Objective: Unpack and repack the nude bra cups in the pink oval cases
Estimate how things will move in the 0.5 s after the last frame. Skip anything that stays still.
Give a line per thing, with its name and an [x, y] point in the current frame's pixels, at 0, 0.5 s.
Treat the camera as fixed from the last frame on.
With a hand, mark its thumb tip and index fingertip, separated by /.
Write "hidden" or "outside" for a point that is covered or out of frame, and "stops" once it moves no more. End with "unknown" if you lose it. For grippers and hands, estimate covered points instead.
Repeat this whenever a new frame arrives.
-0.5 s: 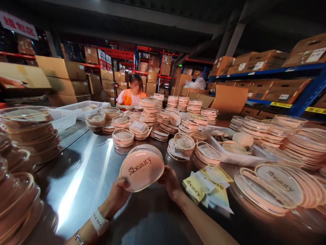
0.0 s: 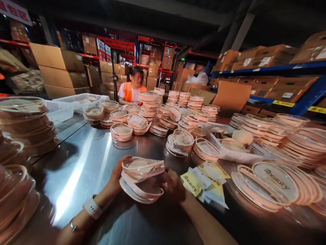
left hand: [134, 174]/[131, 159] [123, 167]/[122, 159]
right hand: [155, 180]/[154, 174] [159, 187]/[157, 184]

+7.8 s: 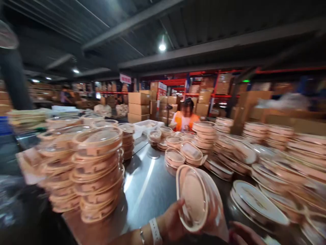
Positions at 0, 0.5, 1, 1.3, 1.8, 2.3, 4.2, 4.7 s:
pink oval case with clear lid: [199, 201] [204, 208] [206, 218] [195, 208] [188, 219] [174, 192] [208, 214] [206, 218]
nude bra cups: [195, 199] [199, 207] hidden hidden hidden hidden [212, 217] [210, 222]
white paper slip: hidden hidden [233, 238] [221, 231] outside outside hidden hidden
left hand: [183, 196]/[201, 214] [185, 202]/[208, 224] [196, 213]/[210, 232] [195, 218]/[204, 230] [192, 224]/[203, 234] [184, 211]/[190, 203] [198, 226]/[183, 200] [192, 222]/[187, 200]

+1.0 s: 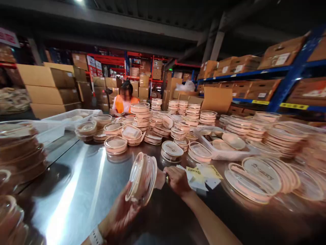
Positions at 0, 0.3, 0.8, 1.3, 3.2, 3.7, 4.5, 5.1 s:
pink oval case with clear lid: [142, 179] [133, 177] [127, 190] [110, 177] [143, 175] [142, 179] [138, 179] [145, 188]
nude bra cups: hidden hidden hidden hidden [144, 177] [143, 181] [140, 182] [145, 192]
white paper slip: [160, 179] [151, 181] [154, 200] [191, 172] hidden hidden hidden hidden
left hand: [135, 180]/[145, 187] [133, 185]/[141, 188] [130, 192]/[139, 192] [123, 186]/[129, 176] [135, 190]/[124, 177] [133, 189]/[126, 176] [126, 180]/[130, 173] [130, 180]/[132, 172]
right hand: [167, 172]/[163, 175] [160, 182]/[158, 184] [164, 197]/[151, 198] [173, 162]/[171, 165] [155, 178]/[145, 196] [162, 169]/[163, 174] [158, 173]/[158, 177] [153, 183]/[161, 189]

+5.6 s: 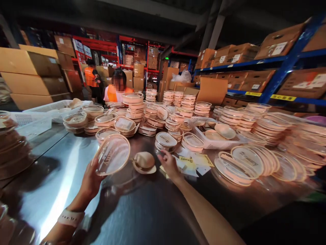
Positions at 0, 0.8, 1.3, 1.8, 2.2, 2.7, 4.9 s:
nude bra cups: [144, 163] [144, 163] [128, 188] [124, 186] [120, 184] [125, 192] [112, 161]
clear oval case with pink trim: [233, 170] [233, 170] [233, 170] [233, 170] [233, 170] [233, 170] [223, 159]
yellow and white beauty packet: hidden hidden [131, 168] [138, 176] [141, 176] [153, 157] [133, 163]
left hand: [106, 158]/[108, 150] [126, 174]/[125, 171] [129, 183]/[124, 164] unknown
right hand: [156, 157]/[157, 154] [162, 154]/[155, 151] [134, 208]/[133, 207] [148, 174]/[146, 170] [151, 184]/[148, 182] [158, 160]/[162, 160] [216, 152]/[216, 151]

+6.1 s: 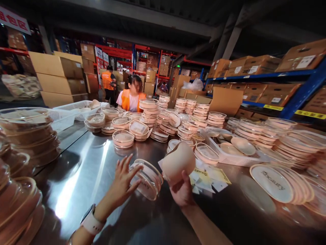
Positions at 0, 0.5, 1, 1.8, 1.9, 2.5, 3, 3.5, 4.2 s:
nude bra cups: [178, 163] [178, 156] [147, 181] [140, 180] [140, 179] [147, 182] [128, 175] [140, 178] [144, 176]
clear oval case with pink trim: [146, 179] [140, 190] [140, 186] [140, 181] [140, 179] [147, 182] [128, 176] [140, 180] [143, 178]
left hand: [139, 178]/[141, 167] [140, 182]/[136, 189] unknown
right hand: [181, 168]/[172, 159] [181, 160]/[176, 155] [155, 191]/[151, 176] [157, 172]/[155, 175] [155, 176]/[150, 185] [161, 176]/[153, 176] [152, 190]/[154, 201] [154, 179]/[152, 176] [150, 194]/[151, 201]

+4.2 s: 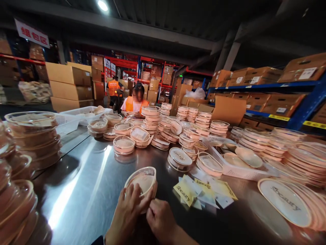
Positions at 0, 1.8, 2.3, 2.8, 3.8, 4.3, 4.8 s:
nude bra cups: [142, 185] hidden [150, 193] [144, 183] [56, 176] stops
clear oval case with pink trim: [141, 187] hidden [150, 195] [144, 185] [56, 178] stops
pink oval case with white beauty insert: [180, 159] [180, 159] [180, 159] [180, 159] [179, 159] [137, 199] [153, 186]

